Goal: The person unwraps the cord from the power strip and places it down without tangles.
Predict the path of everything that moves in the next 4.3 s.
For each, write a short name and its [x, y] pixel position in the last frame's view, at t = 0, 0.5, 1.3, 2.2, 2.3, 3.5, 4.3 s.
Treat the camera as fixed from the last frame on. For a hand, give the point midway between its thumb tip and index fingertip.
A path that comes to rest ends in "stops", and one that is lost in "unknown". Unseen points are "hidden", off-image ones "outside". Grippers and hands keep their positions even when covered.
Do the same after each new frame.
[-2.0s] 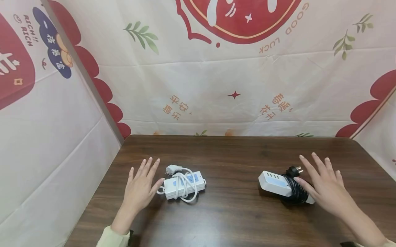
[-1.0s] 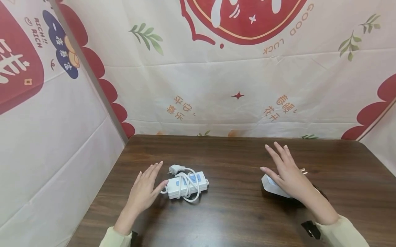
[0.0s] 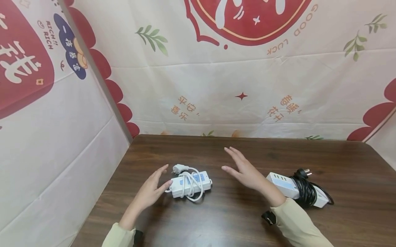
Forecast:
left hand: [177, 173] [180, 177] [185, 183] [186, 187] [185, 187] [185, 189] [178, 187]
right hand: [230, 157] [214, 165] [207, 173] [208, 178] [208, 177] [209, 171] [216, 171]

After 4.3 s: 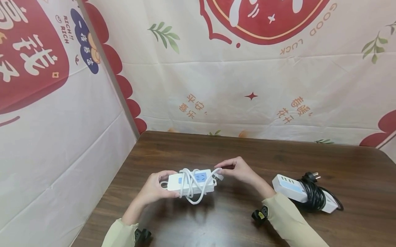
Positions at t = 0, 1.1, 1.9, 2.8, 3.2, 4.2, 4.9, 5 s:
white power strip with white cord: [191, 183] [181, 176] [180, 180] [183, 178] [183, 179] [186, 181] stops
left hand: [184, 184] [174, 179] [174, 182] [177, 181] [177, 180] [180, 181] stops
right hand: [222, 170] [234, 174] [242, 162] [233, 171] [226, 170] [208, 163] [201, 161] [200, 162]

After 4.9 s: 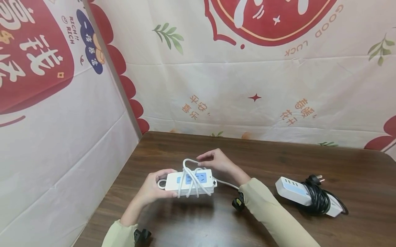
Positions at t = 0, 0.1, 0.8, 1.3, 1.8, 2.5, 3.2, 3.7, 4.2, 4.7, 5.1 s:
white power strip with white cord: [189, 183] [189, 183] [188, 185] [187, 183] [185, 180] [182, 175] [177, 167] [175, 167] [178, 171] [180, 174] [181, 179]
left hand: [183, 183] [183, 183] [182, 185] [181, 184] [179, 182] [176, 178] [170, 170] [168, 170] [171, 175] [173, 177] [175, 180]
right hand: [204, 163] [202, 163] [204, 161] [212, 161] [221, 166] [224, 175] [223, 174] [223, 170] [226, 165] [229, 162] [232, 159]

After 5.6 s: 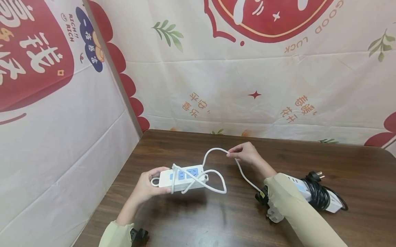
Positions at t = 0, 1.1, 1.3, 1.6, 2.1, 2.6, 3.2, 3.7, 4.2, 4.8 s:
right hand: [234, 154] [240, 151] [240, 151] [238, 151] [230, 155] [225, 161] [220, 169] [211, 178] [208, 183] [209, 181]

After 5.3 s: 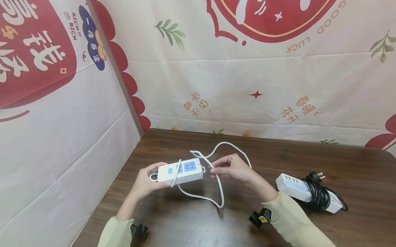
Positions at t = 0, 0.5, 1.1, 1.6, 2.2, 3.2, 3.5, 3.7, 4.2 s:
right hand: [217, 170] [223, 163] [229, 159] [234, 158] [238, 157] [230, 151] [223, 154] [219, 156] [210, 166]

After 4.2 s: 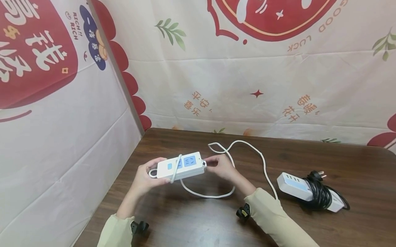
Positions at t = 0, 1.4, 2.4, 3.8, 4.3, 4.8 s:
white power strip with white cord: [180, 167] [178, 164] [175, 170] [175, 174] [173, 167] [173, 166]
left hand: [174, 170] [172, 167] [169, 173] [170, 176] [167, 171] [167, 170]
right hand: [211, 165] [187, 181] [198, 173] [216, 163] [221, 166] [226, 172]

